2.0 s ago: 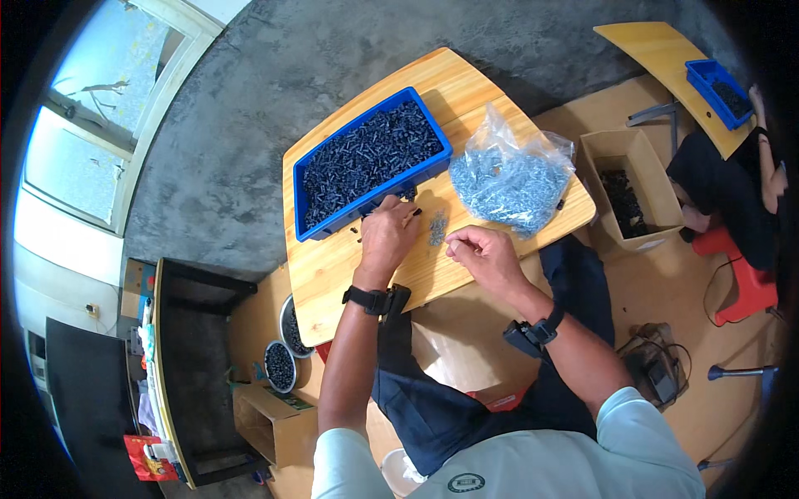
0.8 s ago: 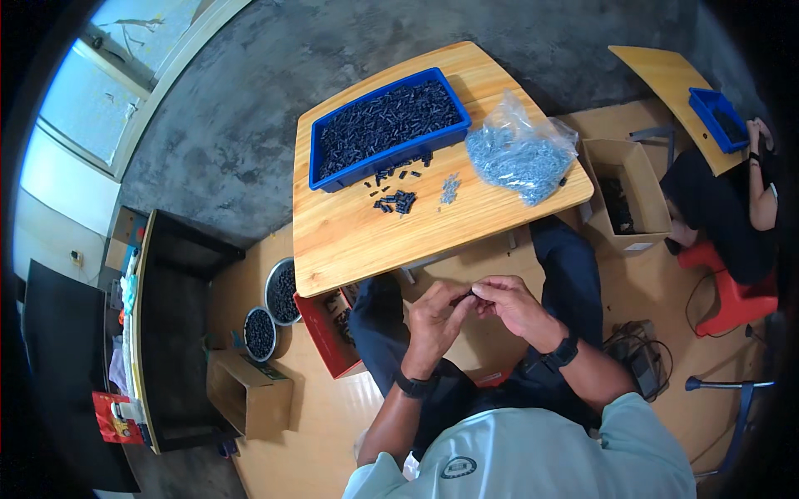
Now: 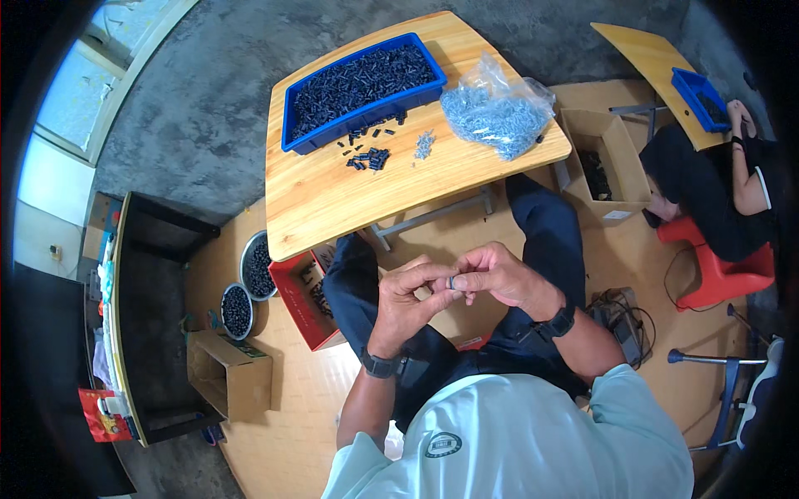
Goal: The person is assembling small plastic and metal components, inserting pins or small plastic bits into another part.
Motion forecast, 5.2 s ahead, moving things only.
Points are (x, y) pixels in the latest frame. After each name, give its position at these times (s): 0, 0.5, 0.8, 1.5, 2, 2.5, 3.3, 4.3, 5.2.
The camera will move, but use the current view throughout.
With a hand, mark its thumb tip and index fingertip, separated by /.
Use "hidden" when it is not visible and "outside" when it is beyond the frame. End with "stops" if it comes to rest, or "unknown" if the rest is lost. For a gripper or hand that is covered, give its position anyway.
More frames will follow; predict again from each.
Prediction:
small black plastic sleeve: (451, 283) (457, 287) (471, 294) (474, 280) (392, 184) hidden hidden hidden hidden
small black plastic sleeve: hidden hidden hidden hidden hidden (379, 154) (436, 205) (448, 256) (447, 265)
left hand: (456, 290)/(456, 270) (460, 297)/(460, 275) (471, 299)/(477, 281) (468, 281)/(476, 270) (405, 176)/(401, 173) (406, 166)/(403, 169) (429, 202)/(427, 199) (439, 253)/(450, 249) (441, 262)/(445, 256)
right hand: (456, 279)/(450, 285) (463, 293)/(463, 290) (478, 289)/(470, 292) (479, 278)/(471, 280) (487, 254)/(483, 255) (481, 258)/(479, 254) (445, 203)/(436, 205) (453, 265)/(453, 255) (450, 274)/(451, 266)

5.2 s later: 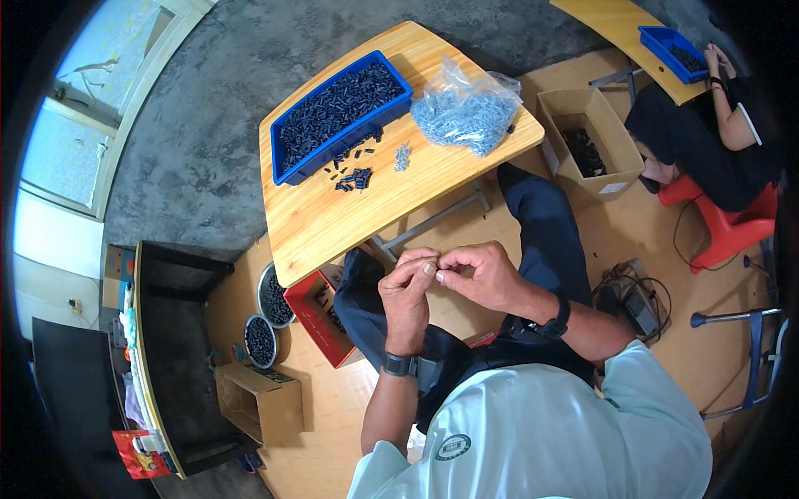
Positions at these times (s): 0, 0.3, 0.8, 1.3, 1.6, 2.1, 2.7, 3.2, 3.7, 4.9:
small black plastic sleeve: (437, 268) (437, 274) (435, 280) (441, 291) (438, 292) (331, 213) (328, 195) hidden hidden hidden
small black plastic sleeve: hidden hidden hidden hidden hidden hidden hidden (337, 190) (435, 275) (444, 302)
left hand: (431, 267)/(434, 260) (433, 275)/(434, 269) (439, 289)/(433, 276) (449, 294)/(443, 281) (448, 290)/(443, 276) (345, 206)/(345, 203) (335, 197)/(329, 190) (334, 194)/(331, 192) (426, 279)/(428, 274) (441, 300)/(440, 300)
right hand: (441, 276)/(442, 269) (440, 284)/(440, 283) (440, 284)/(438, 289) (448, 283)/(446, 289) (448, 280)/(445, 285) (479, 244)/(475, 247) (486, 250)/(482, 252) (486, 250)/(483, 253) (462, 277)/(459, 272) (460, 308)/(455, 304)

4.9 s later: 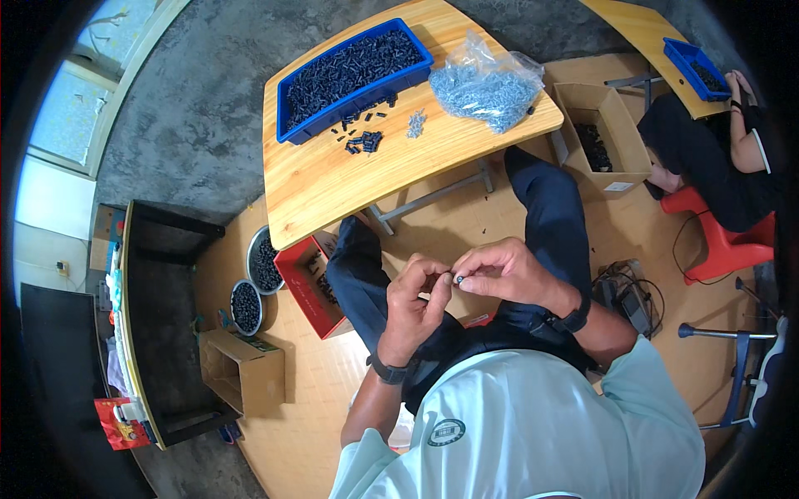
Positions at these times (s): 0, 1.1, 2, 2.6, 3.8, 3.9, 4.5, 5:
left hand: (446, 274)/(445, 273) (445, 284)/(445, 274) (446, 284)/(448, 276) (446, 284)/(446, 275) (450, 287)/(452, 273) (452, 288)/(453, 272) stops

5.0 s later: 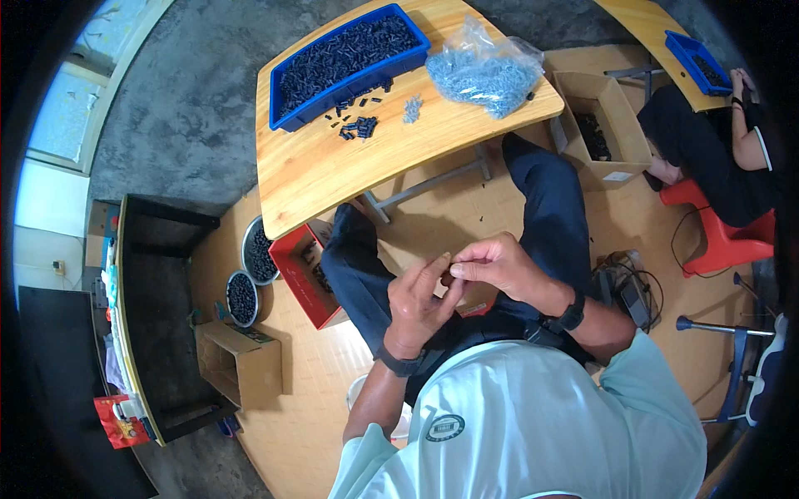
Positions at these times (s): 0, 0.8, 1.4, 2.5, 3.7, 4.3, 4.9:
small black plastic sleeve: (448, 274) (452, 283) (454, 278) (447, 280) (330, 170) (344, 148) hidden
left hand: (455, 277)/(446, 260) (464, 286)/(455, 265) (470, 283)/(451, 275) (456, 281)/(449, 270) (341, 164)/(340, 160) (349, 148)/(349, 140) (345, 156)/(344, 149)
right hand: (455, 270)/(449, 272) (459, 281)/(453, 291) (460, 275)/(454, 285) (451, 274)/(450, 280) (496, 218)/(488, 223) unknown

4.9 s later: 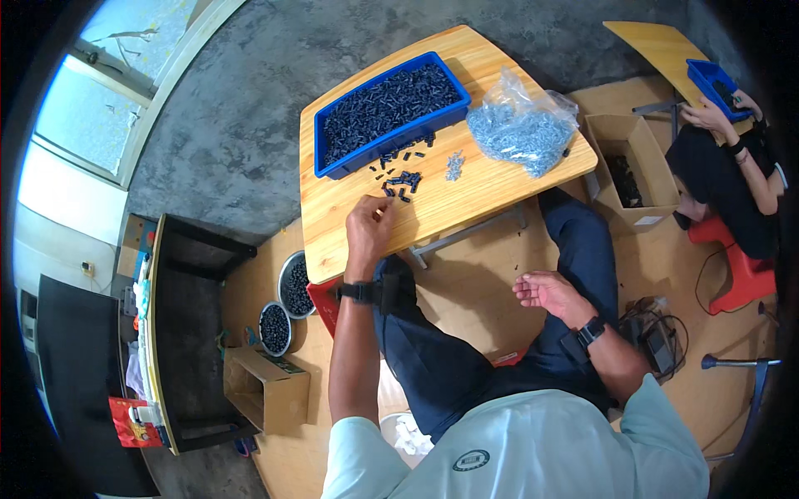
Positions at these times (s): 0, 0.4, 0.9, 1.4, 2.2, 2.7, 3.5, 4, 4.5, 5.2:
small black plastic sleeve: hidden (407, 199) (407, 199) (405, 192) (428, 239) (435, 234) (460, 281) (463, 285) (465, 289) (464, 295)
left hand: (390, 206)/(389, 199) (399, 217)/(397, 215) (391, 218)/(391, 218) (397, 228)/(396, 225) (411, 227)/(410, 225) unknown
right hand: (526, 277)/(518, 281) (525, 278)/(517, 283) (435, 234)/(439, 240) (410, 201)/(415, 196) (436, 239)/(428, 237) (438, 231)/(430, 234) (466, 283)/(462, 278) (468, 292)/(464, 282) (470, 294)/(464, 287) (472, 298)/(469, 289)

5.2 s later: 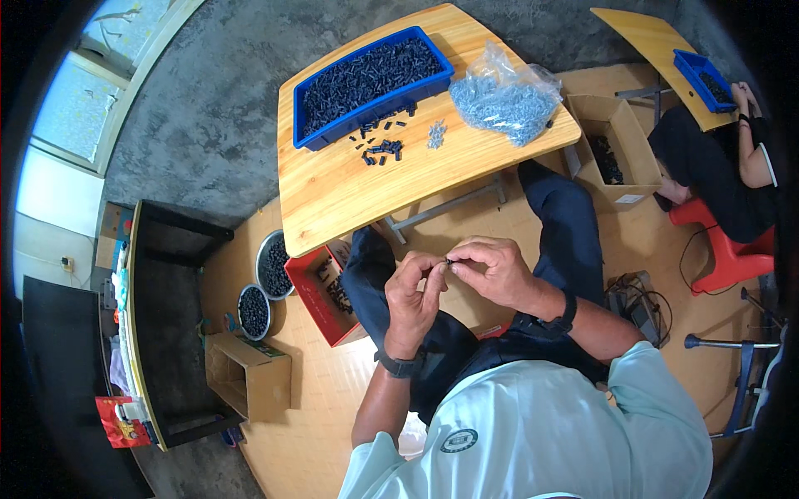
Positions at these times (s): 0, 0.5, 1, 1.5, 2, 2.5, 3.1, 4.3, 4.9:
small black plastic sleeve: (448, 262) (451, 268) (453, 273) (456, 273) (459, 273) (458, 276) (457, 277) (356, 175) (353, 181)
left hand: (441, 265)/(441, 265) (444, 269)/(441, 268) (448, 273)/(448, 280) (447, 268)/(451, 277) (435, 263)/(443, 276) (461, 283)/(455, 271) (464, 277)/(457, 269) (352, 159)/(351, 161) (444, 276)/(443, 268)
right hand: (456, 266)/(453, 257) (459, 273)/(457, 266) (461, 277)/(458, 270) (462, 277)/(457, 271) (464, 280)/(454, 273) (466, 276)/(454, 273) (465, 272)/(456, 274) (485, 265)/(479, 265) (455, 267)/(447, 266)

